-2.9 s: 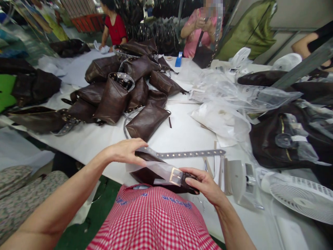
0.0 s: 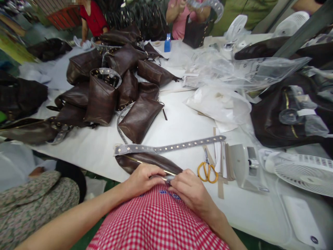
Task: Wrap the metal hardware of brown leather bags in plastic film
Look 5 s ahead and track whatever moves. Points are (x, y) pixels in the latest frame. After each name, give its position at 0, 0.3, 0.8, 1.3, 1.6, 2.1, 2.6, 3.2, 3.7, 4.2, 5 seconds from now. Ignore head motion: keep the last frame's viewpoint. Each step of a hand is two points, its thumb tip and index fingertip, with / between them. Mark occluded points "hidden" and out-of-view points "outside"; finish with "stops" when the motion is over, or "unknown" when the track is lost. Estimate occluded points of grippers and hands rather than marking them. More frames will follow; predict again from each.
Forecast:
small clear plastic sleeve: (166, 180) (168, 178) (166, 175) (166, 173) (166, 174) (166, 174) (162, 171) (164, 166) (165, 169) (165, 170) (173, 157)
left hand: (167, 181)/(167, 180) (161, 183)/(163, 182) (158, 180)/(162, 180) (160, 178)/(164, 177) (161, 180)/(166, 178) (160, 180)/(165, 178) (168, 166)/(167, 168) (169, 166)/(167, 167) (169, 169)/(170, 170) (172, 162)/(171, 165) (173, 158)/(170, 165)
right hand: (171, 187)/(172, 190) (173, 187)/(169, 190) (171, 183)/(167, 186) (172, 182)/(168, 185) (170, 182)/(168, 185) (171, 183)/(168, 188) (172, 167)/(173, 169) (174, 163)/(175, 161) (180, 178)/(174, 165) (181, 176)/(177, 168) (180, 154)/(180, 160)

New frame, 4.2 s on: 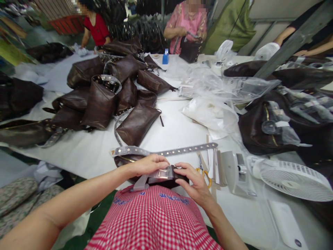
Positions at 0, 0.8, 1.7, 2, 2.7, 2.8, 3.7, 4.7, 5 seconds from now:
small clear plastic sleeve: (162, 174) (170, 161) (174, 161) (171, 160) (168, 160) (168, 161) (156, 176) (154, 181) (156, 181)
left hand: (170, 166)/(168, 169) (170, 163)/(168, 169) (173, 165)/(170, 166) (174, 163)/(171, 162) (170, 164)/(164, 167) (171, 165)/(165, 166) (166, 173)/(164, 172) (162, 174)/(163, 177) (163, 172)/(162, 176)
right hand: (178, 180)/(174, 172) (176, 159)/(176, 165) (174, 156)/(176, 162) (173, 156)/(176, 162) (172, 159)/(172, 165) (172, 160)/(171, 163) (171, 183)/(168, 170) (169, 188)/(166, 177) (169, 188)/(166, 178)

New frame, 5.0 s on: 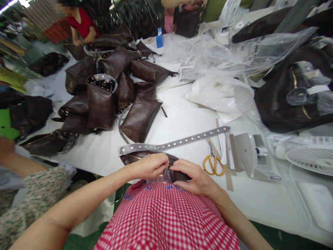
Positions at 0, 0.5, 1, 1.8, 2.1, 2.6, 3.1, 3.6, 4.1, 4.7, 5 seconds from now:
brown leather bag with studded strap and buckle: (155, 165) (154, 165) (154, 165) (153, 165) (155, 165) (154, 162) (153, 162) (152, 159) (153, 158) stops
small clear plastic sleeve: (160, 176) (160, 177) (157, 177) (155, 176) (155, 167) (163, 136) (177, 127) (186, 125) (194, 125) (193, 126) (191, 126)
left hand: (167, 167)/(166, 171) (166, 165)/(166, 169) (167, 172)/(167, 173) (173, 171)/(169, 173) (172, 155)/(168, 161) (176, 150)/(174, 148) (186, 141)/(185, 138) (189, 137)/(189, 136) (194, 137)/(194, 137) (192, 137)/(192, 136) (191, 135)/(191, 137)
right hand: (175, 182)/(170, 172) (175, 182)/(169, 172) (175, 181)/(168, 172) (173, 178)/(167, 166) (172, 163)/(165, 164) (180, 141)/(177, 145) (189, 138)/(185, 139) (193, 138)/(191, 139) (195, 134)/(197, 141) (194, 136)/(194, 139) (202, 135)/(199, 136)

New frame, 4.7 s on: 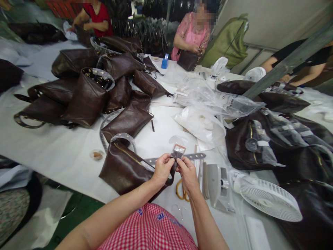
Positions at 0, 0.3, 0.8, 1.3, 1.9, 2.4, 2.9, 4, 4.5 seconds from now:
right hand: (176, 159)/(176, 161) (184, 160)/(181, 160) (179, 158)/(178, 161) (181, 159)/(179, 161) (180, 161)/(179, 163) (185, 163)/(180, 161) (183, 161)/(182, 164) (183, 160)/(182, 164) (178, 169)/(182, 158)

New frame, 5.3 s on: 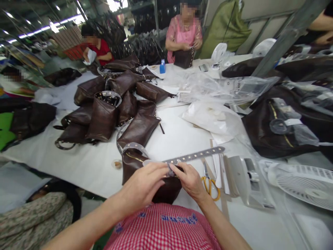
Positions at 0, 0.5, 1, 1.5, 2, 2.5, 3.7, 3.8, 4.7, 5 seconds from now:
brown leather bag with studded strap and buckle: (150, 178) (149, 180) (148, 183) (147, 182) (147, 184) (146, 181) (142, 185) (142, 184) (145, 186) (145, 187)
small clear plastic sleeve: (168, 169) (152, 191) (149, 204) (147, 204) (149, 205) (151, 201) (152, 206) (151, 206) (153, 207) (158, 208)
left hand: (162, 182)/(174, 172) (164, 188)/(159, 188) (161, 200)/(158, 202) (163, 200)/(157, 202) (164, 194)/(161, 193) (152, 185)/(147, 209) (150, 200)/(143, 199) (148, 204)/(148, 195) (167, 197)/(168, 204) (175, 198)/(169, 202)
right hand: (180, 172)/(170, 166) (171, 192)/(166, 175) (170, 194)/(170, 198) (168, 192)/(170, 198) (167, 196)/(159, 196) (170, 190)/(164, 191) (171, 192)/(168, 192) (171, 191)/(168, 192) (175, 207)/(177, 209) (173, 210)/(179, 209)

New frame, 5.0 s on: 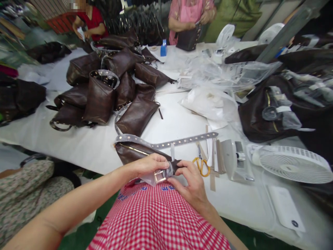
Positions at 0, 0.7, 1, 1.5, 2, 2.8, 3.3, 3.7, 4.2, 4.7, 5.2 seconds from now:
small clear plastic sleeve: (158, 175) (157, 178) (156, 177) (157, 173) (153, 175) (151, 179) (155, 171) (155, 172) (155, 171) (159, 171) (156, 174)
left hand: (174, 166)/(167, 171) (172, 171)/(167, 171) (170, 168)/(165, 174) (162, 178)/(164, 172) (164, 166)/(162, 169) (165, 171)/(162, 171) (165, 163)/(164, 166) (166, 165)/(162, 167) (167, 163)/(162, 166) (162, 173)/(158, 173) (160, 177)/(157, 176)
right hand: (171, 177)/(176, 176) (176, 176)/(175, 180) (174, 177)/(174, 181) (173, 175)/(173, 179) (172, 176)/(166, 167) (169, 181)/(163, 171) (169, 176)/(168, 167) (169, 177)/(167, 166) (167, 171)/(167, 164) (168, 166)/(172, 163) (167, 170)/(163, 169)

